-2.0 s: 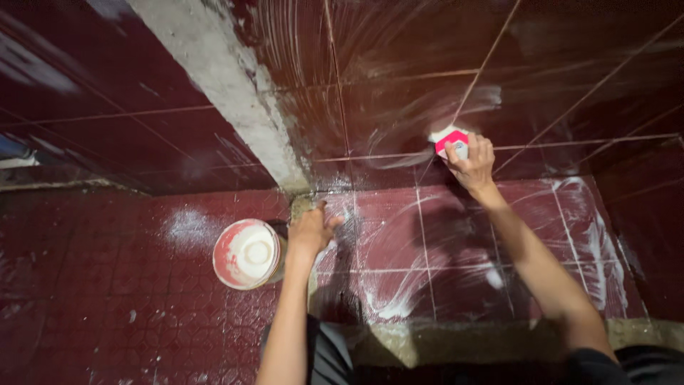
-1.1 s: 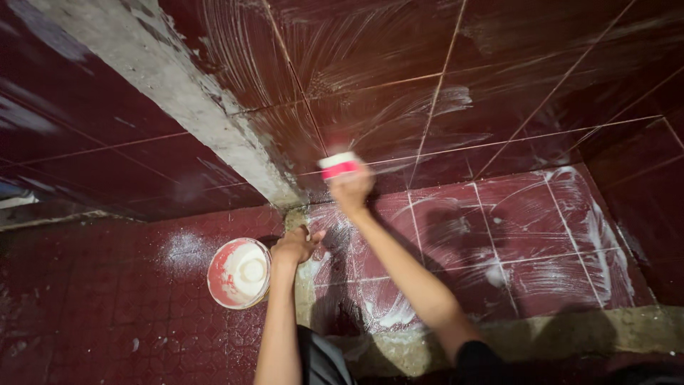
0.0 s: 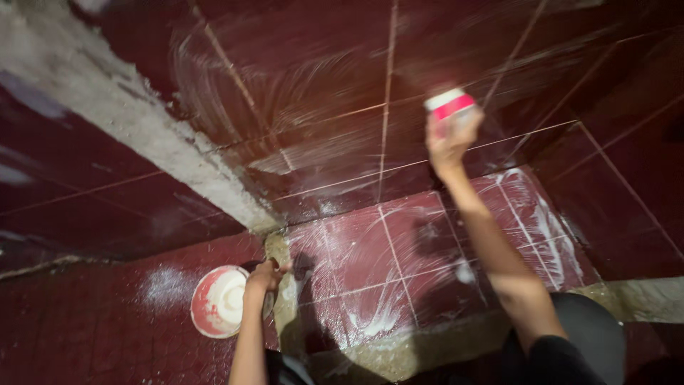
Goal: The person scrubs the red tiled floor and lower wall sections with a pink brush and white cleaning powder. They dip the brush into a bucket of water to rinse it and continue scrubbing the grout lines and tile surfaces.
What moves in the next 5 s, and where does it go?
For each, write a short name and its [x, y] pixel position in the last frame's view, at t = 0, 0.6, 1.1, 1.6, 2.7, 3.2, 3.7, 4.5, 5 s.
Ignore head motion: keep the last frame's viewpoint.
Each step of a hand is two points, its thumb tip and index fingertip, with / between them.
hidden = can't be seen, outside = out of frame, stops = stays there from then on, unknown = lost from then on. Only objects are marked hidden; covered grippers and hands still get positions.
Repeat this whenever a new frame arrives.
pink scrub brush with white bristles: [450, 106] outside outside outside [570, 116] [611, 97] [523, 117] [558, 124] [462, 167]
left hand: [289, 268]/[277, 267] [484, 73]/outside [455, 12]/outside [454, 41]/outside [469, 55]/outside [495, 50]/outside [396, 193]/[395, 160] [359, 224]/[359, 205] [392, 221]/[392, 208]
right hand: [432, 111]/[453, 100] outside outside outside [589, 107]/[598, 114] [623, 94]/[649, 93] [513, 120]/[530, 117] [562, 124]/[583, 126] [449, 172]/[467, 163]

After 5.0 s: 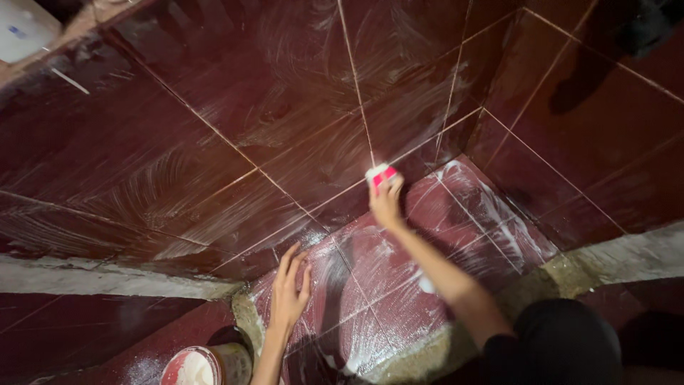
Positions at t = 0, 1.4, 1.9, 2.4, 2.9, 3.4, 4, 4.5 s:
pink scrub brush with white bristles: [383, 176] [436, 133] [379, 162] [333, 201] [360, 198] [335, 255] [513, 237] [567, 268]
left hand: [308, 269]/[306, 254] [243, 197]/[178, 179] [238, 198]/[206, 169] [279, 245]/[254, 215] [280, 293]/[269, 260] [299, 267]/[285, 258] [491, 267]/[483, 232] [547, 274]/[551, 257]
right hand: [373, 184]/[385, 171] [441, 128]/[453, 128] [373, 166]/[392, 160] [336, 197]/[360, 195] [364, 195]/[383, 195] [331, 263]/[321, 238] [501, 244]/[530, 217] [566, 293]/[597, 286]

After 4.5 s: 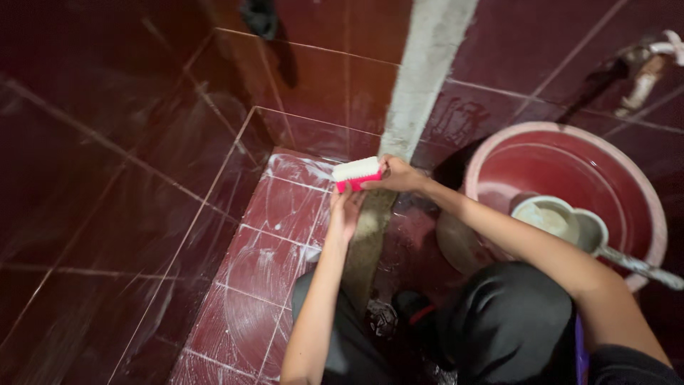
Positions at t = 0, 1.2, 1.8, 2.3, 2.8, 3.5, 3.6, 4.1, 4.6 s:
pink scrub brush with white bristles: [358, 174] outside outside outside outside [292, 222] [258, 243] [249, 241] [255, 264]
white Biore refill pouch: hidden outside outside outside [521, 360] [324, 283] [318, 272] [352, 278] [332, 257]
left hand: [351, 186]/[349, 175] outside outside outside outside/[613, 322] [287, 233]/[265, 206] [255, 250]/[238, 230] [249, 253]/[236, 234] [254, 270]/[243, 248]
right hand: [366, 190]/[378, 174] outside outside outside outside/[562, 374] [341, 289]/[337, 286] [341, 285]/[335, 280] [348, 293]/[351, 279] [321, 259]/[328, 247]

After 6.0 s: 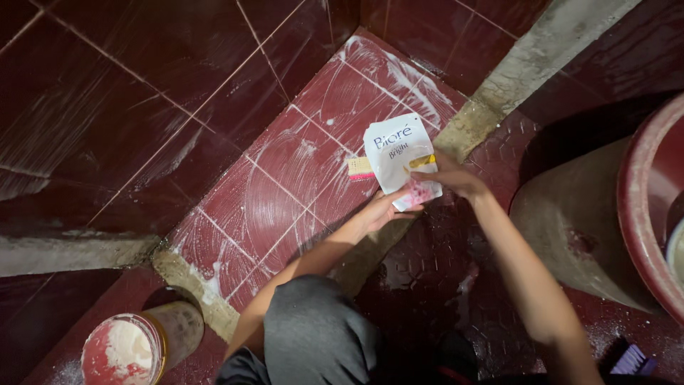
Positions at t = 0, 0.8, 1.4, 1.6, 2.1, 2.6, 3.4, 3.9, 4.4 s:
white Biore refill pouch: [403, 159] [412, 159] [417, 161] [416, 160] [418, 168] [416, 166] [409, 154] stops
left hand: [406, 189]/[414, 186] [405, 179]/[406, 182] [405, 177]/[411, 178] [402, 177]/[410, 180] [403, 179]/[411, 182] [401, 180]/[410, 181] [395, 169]/[406, 171] [388, 162]/[401, 164] [393, 161]/[404, 162]
right hand: [412, 175]/[412, 150] [419, 170]/[435, 153] [428, 168]/[446, 150] [428, 168]/[448, 151] [422, 172]/[432, 163] [414, 168]/[416, 159] [409, 155]/[411, 147] [410, 151]/[410, 143] [412, 150]/[411, 142]

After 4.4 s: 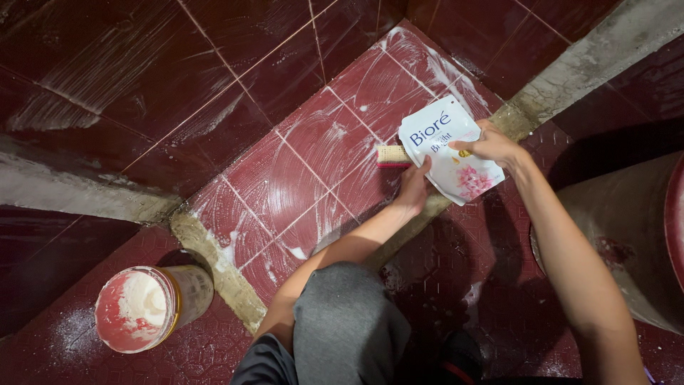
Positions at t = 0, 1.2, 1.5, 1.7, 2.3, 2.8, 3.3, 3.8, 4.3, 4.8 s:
pink scrub brush with white bristles: [393, 156] [393, 156] [393, 156] [393, 156] [399, 157] [395, 159] [416, 156] [416, 143] [456, 29] outside
white Biore refill pouch: [450, 149] [454, 148] [460, 150] [450, 156] [513, 146] [532, 164] [544, 152] stops
left hand: [429, 157]/[438, 160] [431, 155]/[441, 158] [435, 157]/[447, 165] [425, 164]/[438, 167] [402, 172]/[379, 145] [388, 176]/[382, 152] [409, 172]/[400, 143] [407, 163]/[397, 132] [441, 65]/[427, 30] outside
right hand: [451, 148]/[449, 140] [457, 144]/[456, 139] [461, 147]/[460, 139] [460, 152]/[459, 153] [525, 147]/[522, 147] [532, 171]/[552, 166] [431, 168]/[438, 145] [401, 172]/[402, 148] [445, 76]/[448, 40] outside

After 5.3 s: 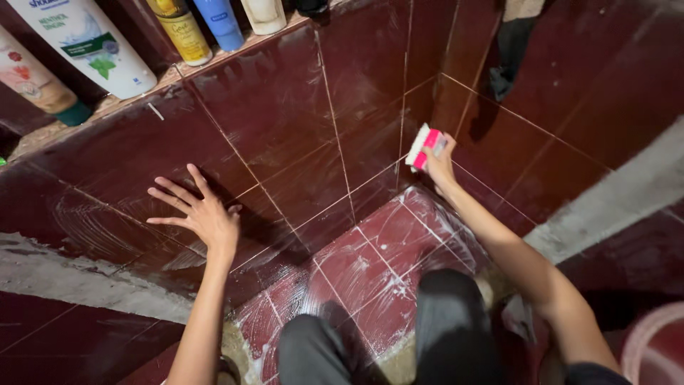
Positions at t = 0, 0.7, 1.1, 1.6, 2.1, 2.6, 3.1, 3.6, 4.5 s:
pink scrub brush with white bristles: [425, 148] [421, 82] [383, 115] [366, 148] [324, 211] [292, 252] [327, 217] [310, 248] [174, 282]
left hand: [241, 207]/[186, 166] [245, 210]/[192, 180] [263, 239]/[243, 201] [337, 293]/[329, 273] [314, 327]/[305, 306] [310, 338]/[298, 321] [286, 344]/[281, 327] [272, 347]/[260, 344] [251, 375]/[238, 380]
right hand: [425, 147]/[443, 133] [407, 91]/[435, 75] [381, 131]/[392, 114] [360, 158]/[374, 147] [320, 221]/[329, 211] [286, 268]/[285, 258] [324, 216]/[345, 208] [309, 254]/[309, 244] [194, 281]/[169, 292]

